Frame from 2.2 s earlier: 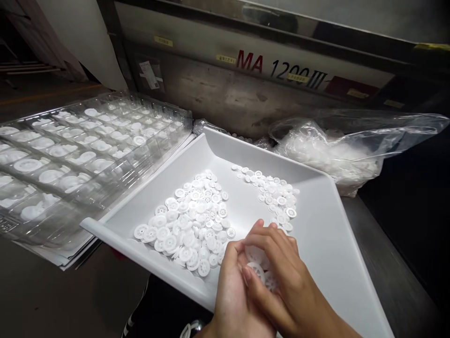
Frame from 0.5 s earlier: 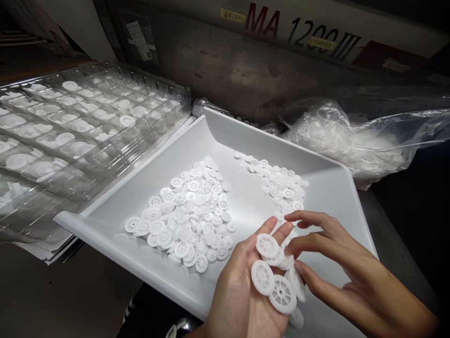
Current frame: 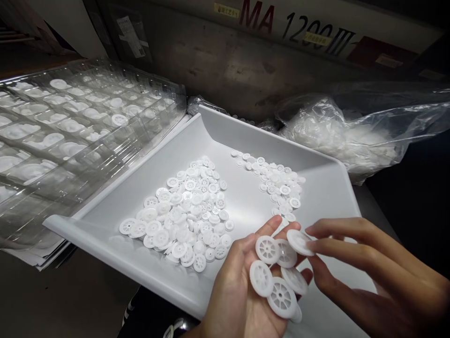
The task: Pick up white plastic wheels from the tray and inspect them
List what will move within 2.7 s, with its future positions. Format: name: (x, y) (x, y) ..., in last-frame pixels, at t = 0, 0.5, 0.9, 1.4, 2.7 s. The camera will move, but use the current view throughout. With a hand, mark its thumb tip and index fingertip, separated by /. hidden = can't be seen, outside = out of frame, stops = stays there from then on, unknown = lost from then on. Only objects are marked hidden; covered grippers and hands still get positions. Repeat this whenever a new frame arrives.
handful of white plastic wheels: (281, 270) (285, 273) (274, 265) (271, 265) (270, 260)
single white plastic wheel: (261, 278) (261, 293) (257, 282) (255, 279) (254, 275)
left hand: (255, 230)/(279, 218) (263, 231)/(290, 218) (259, 232)/(276, 221) (256, 232)/(275, 219) (254, 231)/(270, 228)
right hand: (312, 259)/(305, 251) (312, 265)/(295, 259) (268, 295)/(260, 267) (263, 290)/(258, 266) (261, 288)/(257, 264)

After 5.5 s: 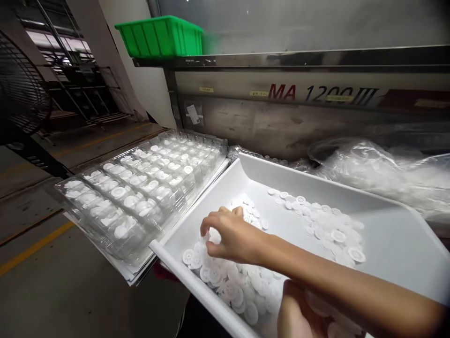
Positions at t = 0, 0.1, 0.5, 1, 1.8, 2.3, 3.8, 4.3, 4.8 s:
handful of white plastic wheels: hidden hidden (337, 310) (344, 320) (352, 324) (355, 328) (359, 337) outside outside
single white plastic wheel: (213, 236) (207, 243) hidden hidden hidden hidden hidden hidden hidden
right hand: (211, 245)/(208, 239) (203, 253)/(203, 244) (328, 269)/(309, 248) outside outside outside unknown

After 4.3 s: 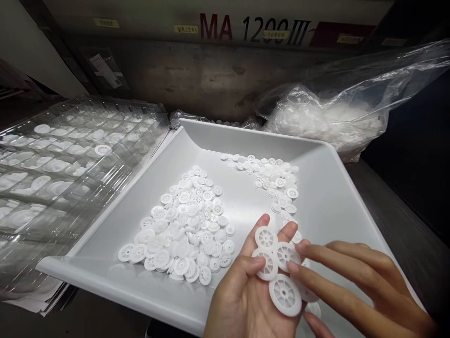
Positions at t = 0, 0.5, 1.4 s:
left hand: (263, 253)/(267, 217) (263, 253)/(269, 220) (243, 239)/(272, 221)

